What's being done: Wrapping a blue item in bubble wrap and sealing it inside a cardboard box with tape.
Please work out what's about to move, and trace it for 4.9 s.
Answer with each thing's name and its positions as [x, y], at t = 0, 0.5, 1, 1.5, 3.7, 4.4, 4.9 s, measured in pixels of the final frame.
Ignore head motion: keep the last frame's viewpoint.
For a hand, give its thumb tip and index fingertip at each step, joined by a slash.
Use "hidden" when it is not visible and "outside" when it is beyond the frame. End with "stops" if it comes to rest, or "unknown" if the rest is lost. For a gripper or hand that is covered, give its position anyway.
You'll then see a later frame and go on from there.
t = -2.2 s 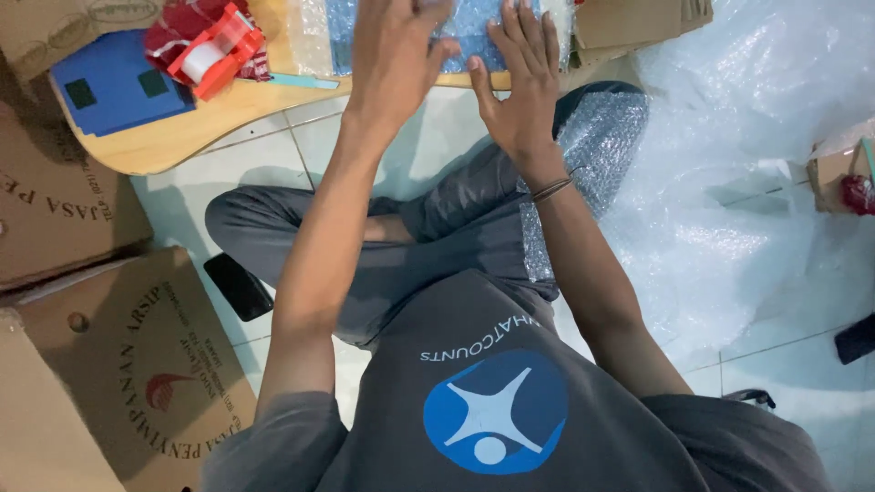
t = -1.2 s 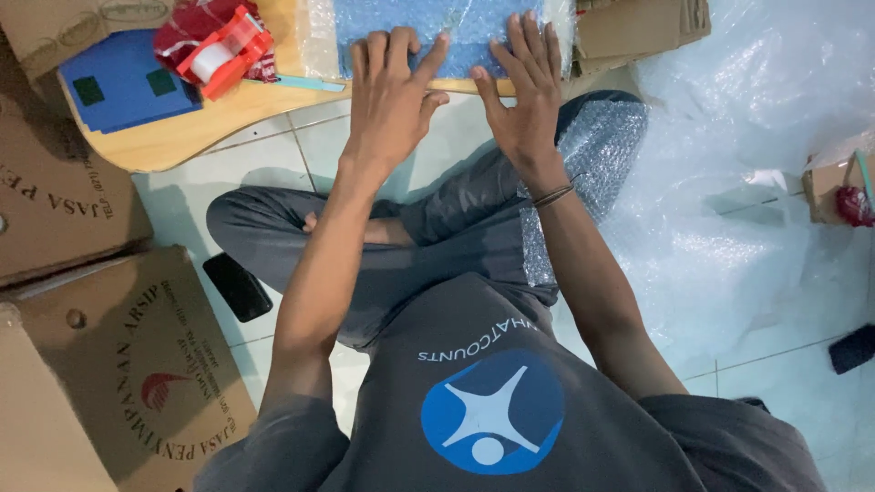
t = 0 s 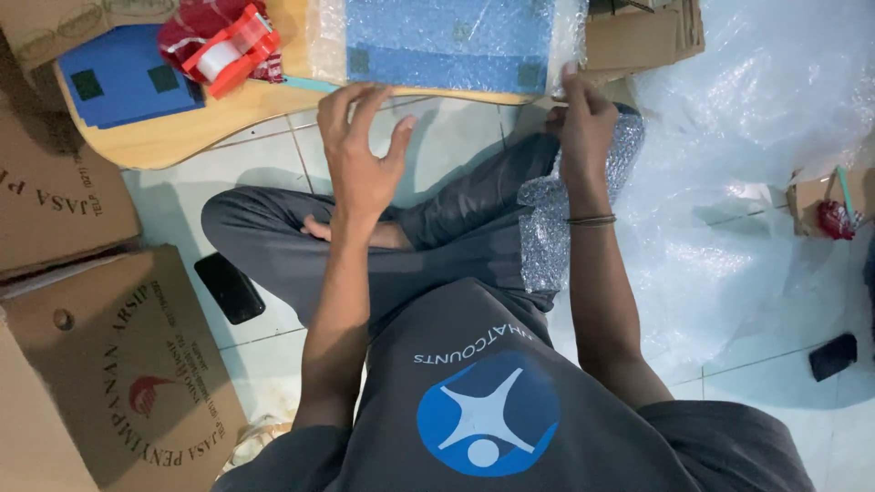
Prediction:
blue item in bubble wrap: [448, 40] [477, 46] [486, 42] [481, 45] [476, 62] [471, 64] [470, 70]
left hand: [412, 119]/[395, 89] [463, 96]/[451, 49] [462, 117]/[460, 68] [480, 156]/[478, 114] outside outside unknown
right hand: [569, 74]/[556, 94] [598, 74]/[591, 86] [586, 49]/[565, 51] outside outside outside outside

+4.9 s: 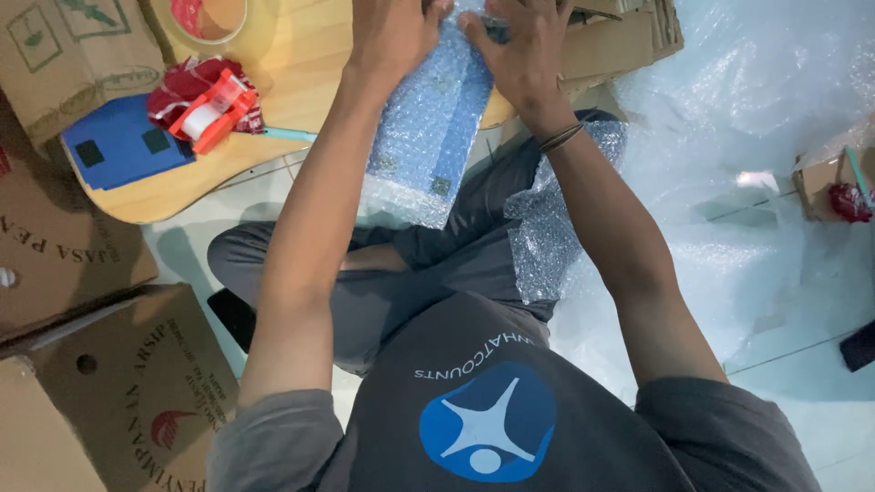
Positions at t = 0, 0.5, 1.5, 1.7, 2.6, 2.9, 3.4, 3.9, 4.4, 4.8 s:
blue item in bubble wrap: [435, 111] [433, 106] [427, 102] [431, 102] [458, 117] stops
red tape dispenser: [213, 112] [213, 112] [229, 96] [287, 29] outside outside outside outside [490, 1] [494, 4]
right hand: [461, 22]/[478, 5] [461, 15]/outside [461, 7]/outside [463, 10]/outside [478, 24]/[478, 12] [483, 21]/[490, 6] unknown

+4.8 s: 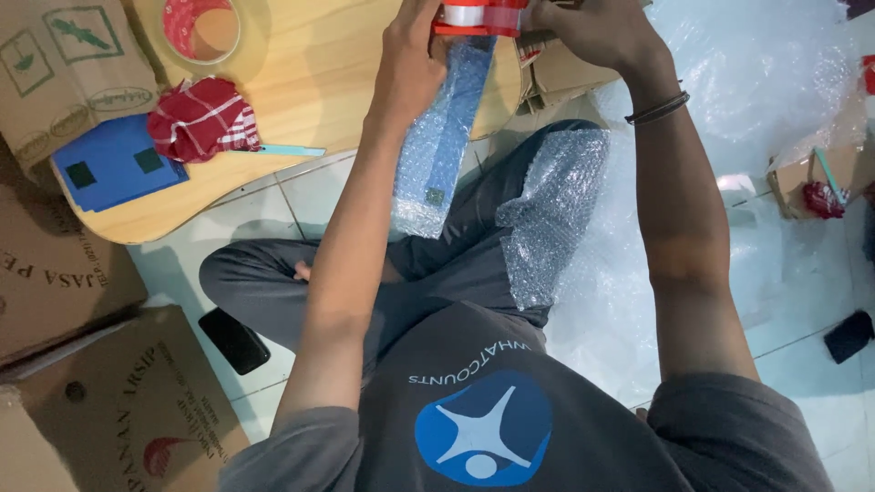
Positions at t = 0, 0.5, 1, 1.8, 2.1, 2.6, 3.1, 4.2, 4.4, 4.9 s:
blue item in bubble wrap: [442, 131] [439, 131] [440, 130] [436, 124] [433, 123] [434, 124] [420, 113] [436, 129] [434, 128] [430, 120]
red tape dispenser: [476, 15] [476, 14] [477, 12] [438, 4] [432, 5] [431, 6] outside [324, 25] stops
left hand: [444, 37]/outside [446, 35]/outside [453, 32]/outside [447, 18]/outside [443, 11]/outside [444, 10]/outside outside [478, 27]/[483, 17] [475, 24]/[474, 16] [448, 24]/[447, 34]
right hand: [534, 15]/[529, 11] [530, 18]/[528, 11] [535, 17]/[531, 10] outside/[547, 1] [558, 3]/outside [450, 61]/[476, 17] [447, 60]/[477, 29] [453, 69]/[486, 11] [451, 66]/[486, 32] [459, 59]/[472, 22]

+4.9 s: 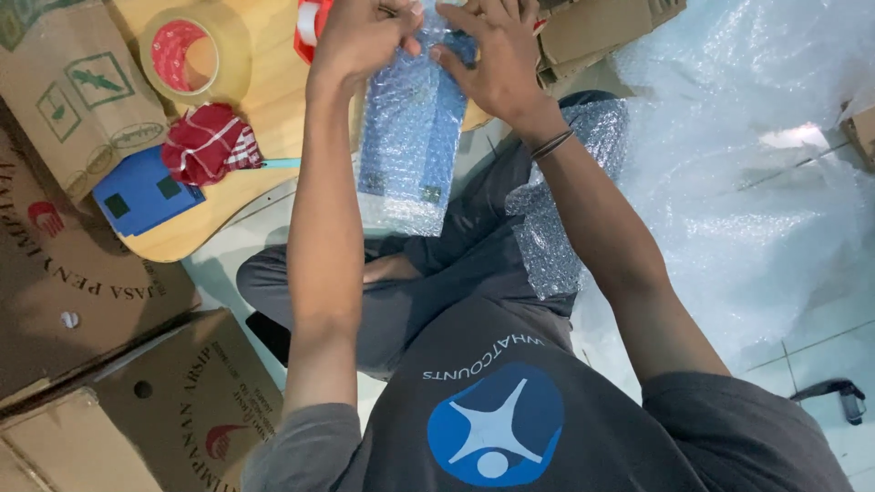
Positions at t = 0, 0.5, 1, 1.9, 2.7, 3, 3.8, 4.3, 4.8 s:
blue item in bubble wrap: [412, 116] [412, 117] [405, 126] stops
left hand: [416, 15]/[417, 25] [423, 46]/[414, 36] [419, 65]/[421, 49] [425, 64]/[416, 64] [427, 67]/[417, 73] [424, 58]/[412, 55] [401, 27]/[407, 39] [408, 29]/[410, 52] [409, 42]/[406, 63]
right hand: [433, 49]/[440, 9] [443, 37]/[446, 17] [432, 36]/[439, 33] [447, 16]/[445, 18] [425, 38]/[432, 37] [432, 25]/[453, 38] [424, 56]/[433, 28] [418, 58]/[419, 30] [419, 60]/[433, 34]

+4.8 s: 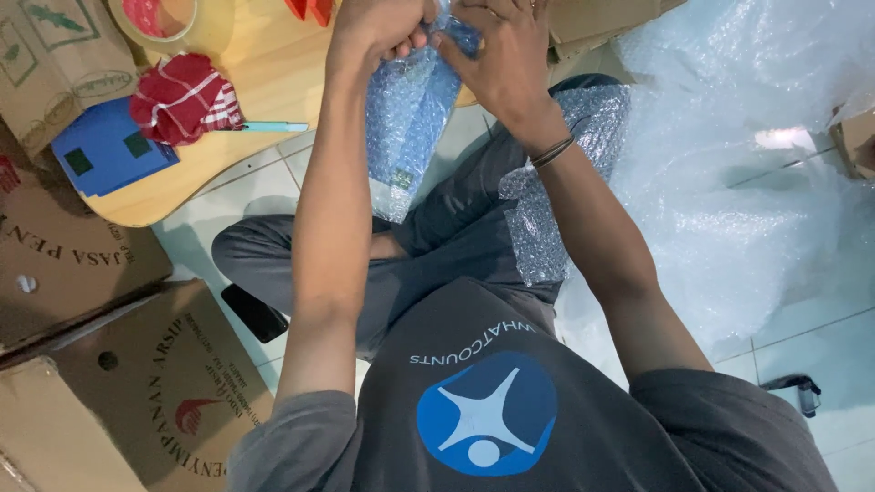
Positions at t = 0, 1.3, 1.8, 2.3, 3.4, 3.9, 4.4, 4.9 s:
red tape dispenser: [310, 8] [310, 8] [310, 8] [310, 8] outside [327, 61] [324, 81] [329, 90]
left hand: [429, 16]/[423, 39] [412, 0]/[411, 31] [422, 14]/[407, 20] [416, 2]/[402, 34] [330, 16]/outside [299, 91]/[291, 41] [287, 116]/[281, 61] [314, 116]/[290, 65]
right hand: [438, 36]/[455, 10] [440, 33]/[436, 1] outside outside outside [360, 66]/[355, 41] [379, 92]/[396, 91] [416, 91]/[428, 99]

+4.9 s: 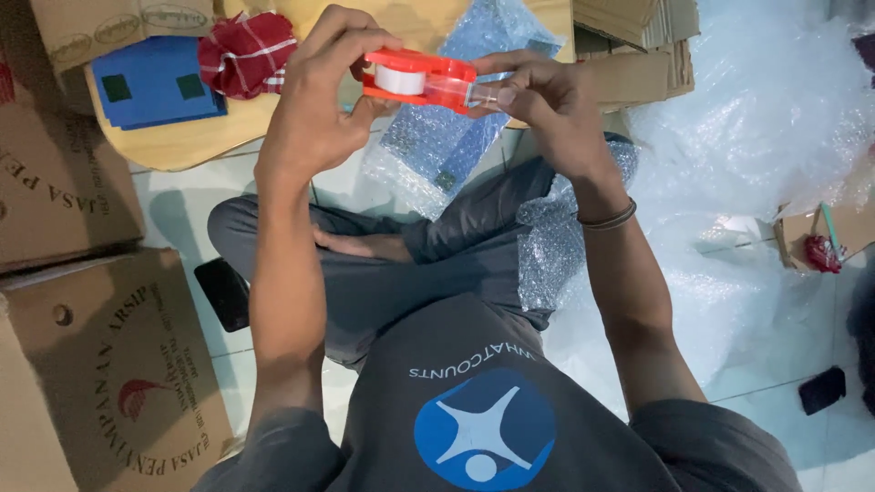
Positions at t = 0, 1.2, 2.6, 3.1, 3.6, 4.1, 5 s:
red tape dispenser: [417, 81] [420, 77] [434, 90] [387, 11] hidden hidden hidden
strip of clear tape: [489, 96] [508, 106] [582, 111] [594, 102] [542, 124] [473, 164] [424, 153]
left hand: [394, 100]/[402, 47] [410, 103]/[405, 41] [438, 128]/[422, 59] [378, 27]/outside unknown
right hand: [503, 105]/[507, 115] [542, 112]/[563, 119] [541, 100]/[569, 114] [561, 119]/[604, 120] [511, 147]/[547, 133] [453, 191]/[477, 170] [448, 177]/[446, 174]

